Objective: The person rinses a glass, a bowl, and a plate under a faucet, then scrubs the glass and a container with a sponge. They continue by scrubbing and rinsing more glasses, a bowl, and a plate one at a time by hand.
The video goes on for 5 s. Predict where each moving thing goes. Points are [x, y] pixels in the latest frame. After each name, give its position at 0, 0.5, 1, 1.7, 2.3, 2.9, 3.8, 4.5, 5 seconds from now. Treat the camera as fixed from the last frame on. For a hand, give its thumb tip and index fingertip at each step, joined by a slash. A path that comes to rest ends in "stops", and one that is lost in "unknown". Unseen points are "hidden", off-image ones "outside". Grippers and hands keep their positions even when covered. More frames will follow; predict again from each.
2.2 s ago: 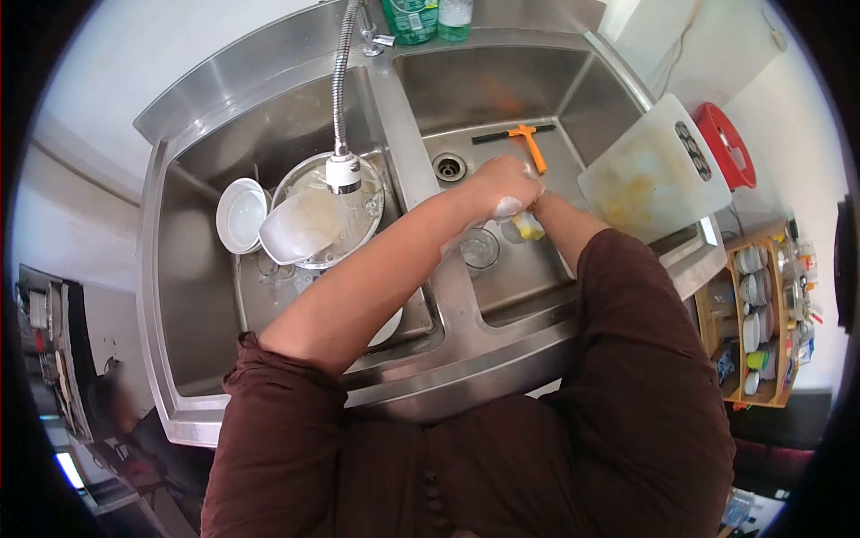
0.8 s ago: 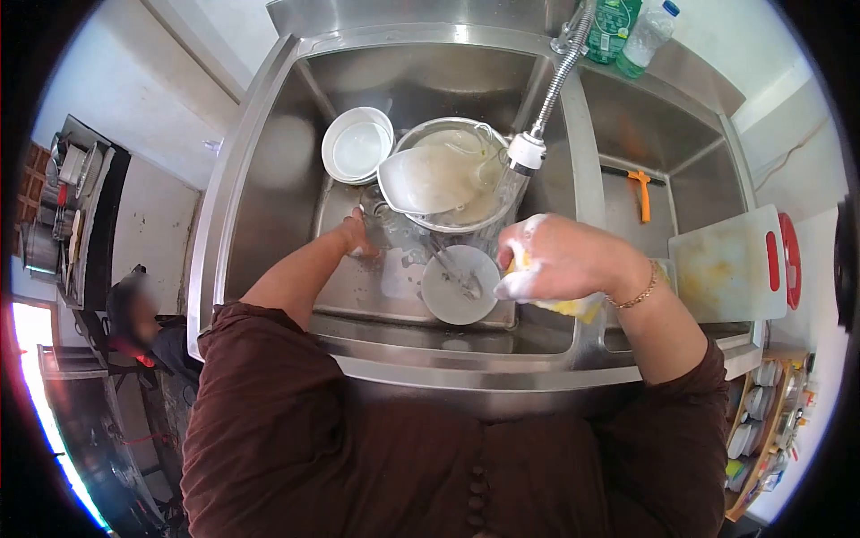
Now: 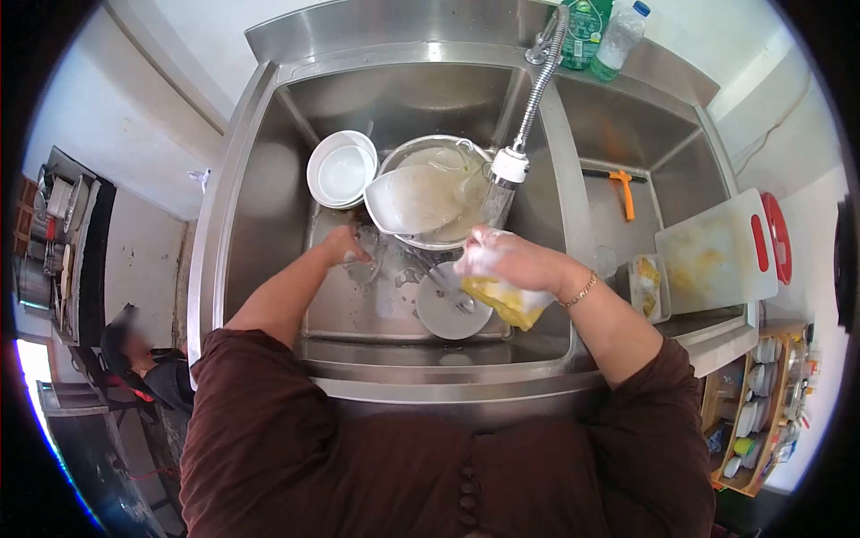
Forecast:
yellow sponge cloth: [505, 297] [485, 261] [510, 298] [477, 249] [473, 254] [470, 243] [396, 249] [412, 232] [391, 220]
clear glass mug: [361, 256] [418, 232] [503, 212] [421, 260] [449, 261] [444, 246] [397, 221] [378, 239] hidden
left hand: [367, 253]/[353, 238] [443, 218]/[435, 198] [502, 237]/[489, 215] [446, 230]/[441, 226] [456, 228]/[467, 206] [455, 210]/[460, 186] [394, 175]/[399, 179] [408, 194]/[413, 202] [400, 173]/[419, 179]
right hand: [462, 272]/[475, 263] [467, 214]/[470, 229] [481, 276]/[494, 268] [473, 199]/[480, 218] [451, 246]/[455, 236] [458, 229]/[457, 220] [401, 225]/[396, 213] [410, 250]/[409, 224] [376, 241]/[408, 182]

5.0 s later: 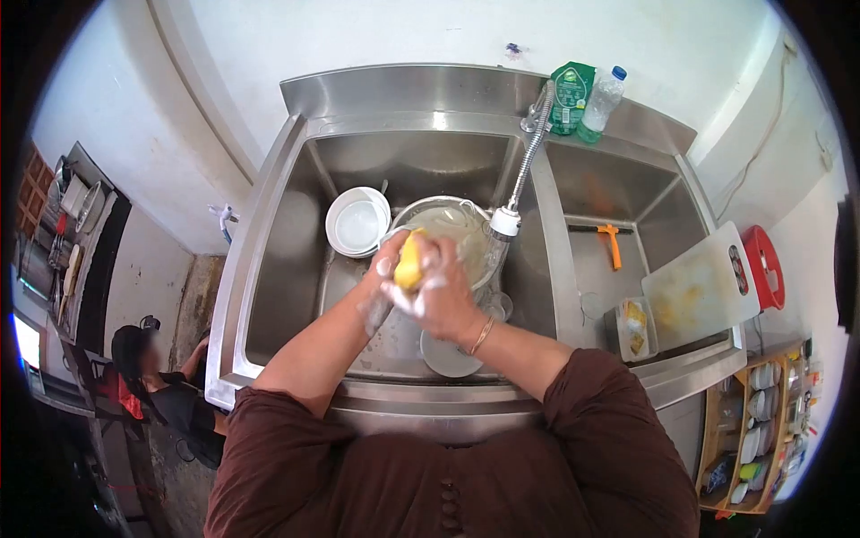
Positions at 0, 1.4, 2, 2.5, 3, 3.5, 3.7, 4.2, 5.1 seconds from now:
yellow sponge cloth: [410, 261] [427, 245] [394, 277] [399, 300] [398, 305] [440, 236] [423, 239] [417, 229] [414, 240]
clear glass mug: hidden [389, 277] [387, 272] [392, 272] [384, 280] [403, 271] [406, 262] [414, 263] [402, 262]
left hand: [415, 226]/[430, 232] [398, 244]/[412, 267] [392, 228]/[398, 235] [403, 229]/[409, 241] [399, 245]/[403, 253] [413, 233]/[428, 240] [412, 223]/[405, 217] [409, 232]/[397, 234] [407, 230]/[412, 235]
right hand: [396, 277]/[424, 231] [422, 225]/[443, 203] [394, 289]/[386, 278] [399, 290]/[397, 268] [400, 303]/[395, 283] [415, 241]/[426, 223] [416, 245]/[429, 213] [429, 205]/[421, 189] [408, 230]/[418, 212]

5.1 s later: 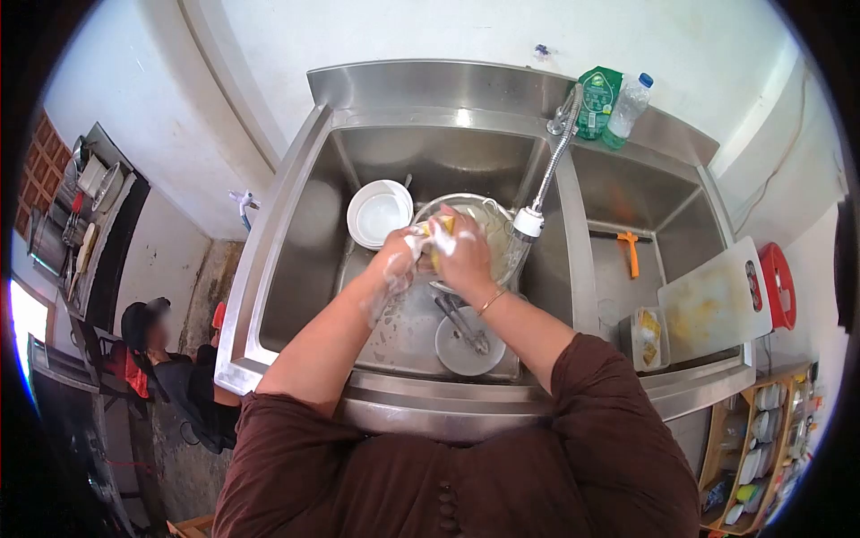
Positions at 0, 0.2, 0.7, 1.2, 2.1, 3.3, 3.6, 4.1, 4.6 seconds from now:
yellow sponge cloth: [438, 234] [423, 251] [423, 245] [455, 288] [406, 297] [672, 275] [644, 273] [621, 276] [602, 278]
clear glass mug: [425, 256] [428, 257] [436, 262] [445, 267] [410, 261] [675, 288] [658, 284] [620, 274] [609, 283]
left hand: [431, 224]/[435, 229] [425, 206]/[444, 222] [418, 219]/[416, 222] [421, 224]/[413, 221] [406, 210]/[417, 217] [656, 269]/[649, 264] [657, 265]/[651, 268] [637, 256]/[626, 260] [643, 259]/[637, 262]
right hand: [433, 224]/[443, 207] [413, 258]/[425, 230] [413, 247]/[425, 220] [452, 210]/[432, 218] [410, 290]/[410, 270] [670, 288]/[673, 278] [651, 282]/[650, 278] [610, 276]/[608, 274] [604, 284]/[603, 282]

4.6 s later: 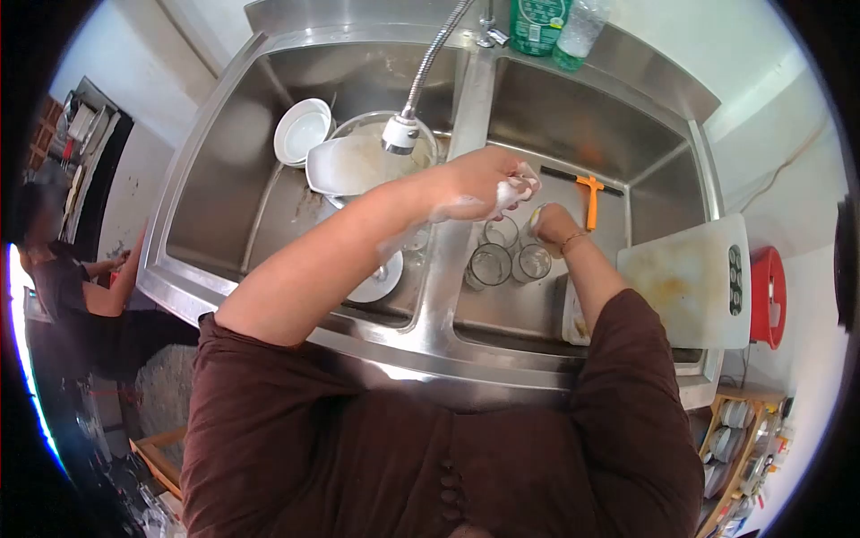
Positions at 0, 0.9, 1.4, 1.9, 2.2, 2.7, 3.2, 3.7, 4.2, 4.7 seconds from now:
yellow sponge cloth: [536, 219] [404, 195] [389, 179] [440, 181] [473, 180] [613, 181] [654, 206] [607, 283] [592, 316] [592, 316]
left hand: [534, 185]/[535, 192] [406, 253]/[423, 219] [420, 252]/[434, 214] [434, 233]/[426, 224] [427, 227]/[425, 224] [428, 225]/[440, 218] [438, 213]/[428, 218] [419, 225]/[421, 218] [415, 237]/[424, 220] [417, 239]/[423, 227]
right hand: [536, 226]/[538, 225] [390, 220]/[401, 168] [372, 198]/[383, 156] [417, 186]/[437, 150] [449, 178]/[471, 146] [624, 145]/[635, 127] [669, 166]/[676, 152] [588, 283]/[604, 282] [600, 288]/[603, 288] [593, 289]/[598, 284]

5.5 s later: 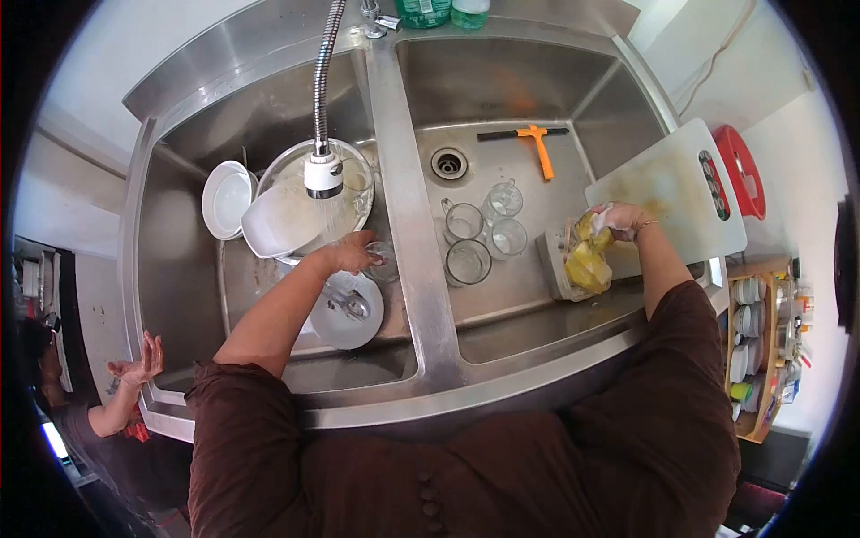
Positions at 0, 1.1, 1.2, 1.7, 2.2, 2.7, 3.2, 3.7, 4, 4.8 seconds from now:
yellow sponge cloth: [587, 270] [587, 270] [587, 270] [587, 270] [587, 270] [589, 268] [590, 267] [581, 265] [592, 257] [583, 251]
small worn yellow-brown sponge: [591, 229] [207, 385] [195, 357] [153, 317] [116, 351] [79, 391] hidden hidden hidden hidden
metal spoons: [344, 301] [328, 322] [324, 325] [331, 324] [325, 315] [319, 305] [339, 288] [336, 300] [335, 302] hidden
left hand: [378, 261]/[388, 252] [332, 312]/[323, 277] [315, 319]/[306, 284] [322, 333]/[329, 303] [287, 342]/[285, 313] [314, 319]/[309, 292] [328, 288]/[319, 265] [322, 292]/[317, 286] [327, 287]/[330, 275] [331, 320]/[336, 310]
right hand: [594, 229]/[583, 222] [298, 244]/[316, 228] [274, 261]/[285, 237] [183, 283]/[183, 275] [157, 369]/[157, 351] [328, 280]/[347, 274] [590, 265]/[597, 248] [572, 273]/[579, 260] [595, 255]/[602, 251] [642, 220]/[586, 185]

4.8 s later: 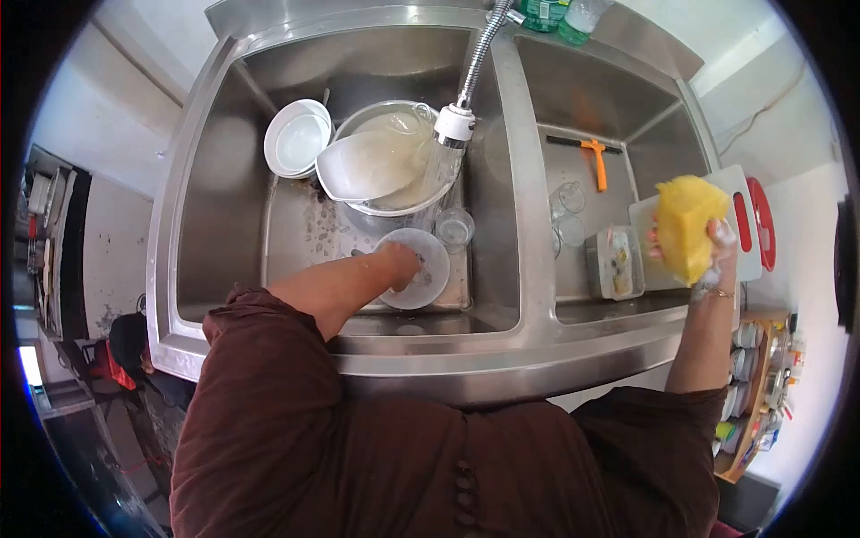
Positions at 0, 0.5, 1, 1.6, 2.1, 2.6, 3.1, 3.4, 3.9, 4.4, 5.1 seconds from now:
yellow sponge cloth: [688, 226] [484, 236] [475, 228] [360, 192] [352, 158] [365, 180] [393, 220] [378, 200] [337, 244] [400, 213] hidden
clear glass mug: [454, 227] hidden hidden hidden [324, 173] [319, 193] [354, 236] [337, 193] [342, 176] [347, 190] [339, 192]
left hand: [391, 277]/[396, 269] [471, 239]/[480, 221] [491, 203]/[515, 188] [380, 175]/[396, 186] [310, 143]/[338, 149] [315, 151]/[339, 174] [347, 177]/[356, 209] [324, 156]/[350, 165] [329, 150]/[348, 154] [335, 150]/[347, 156] [342, 151]/[358, 158]
right hand: [712, 220]/[670, 191] [487, 228]/[475, 194] [479, 226]/[465, 194] [364, 210]/[356, 165] [359, 120]/[364, 115] [352, 153]/[351, 143] [356, 195]/[360, 185] [359, 157]/[366, 164] [321, 212]/[331, 201] [342, 221]/[348, 208] [345, 222]/[347, 211]

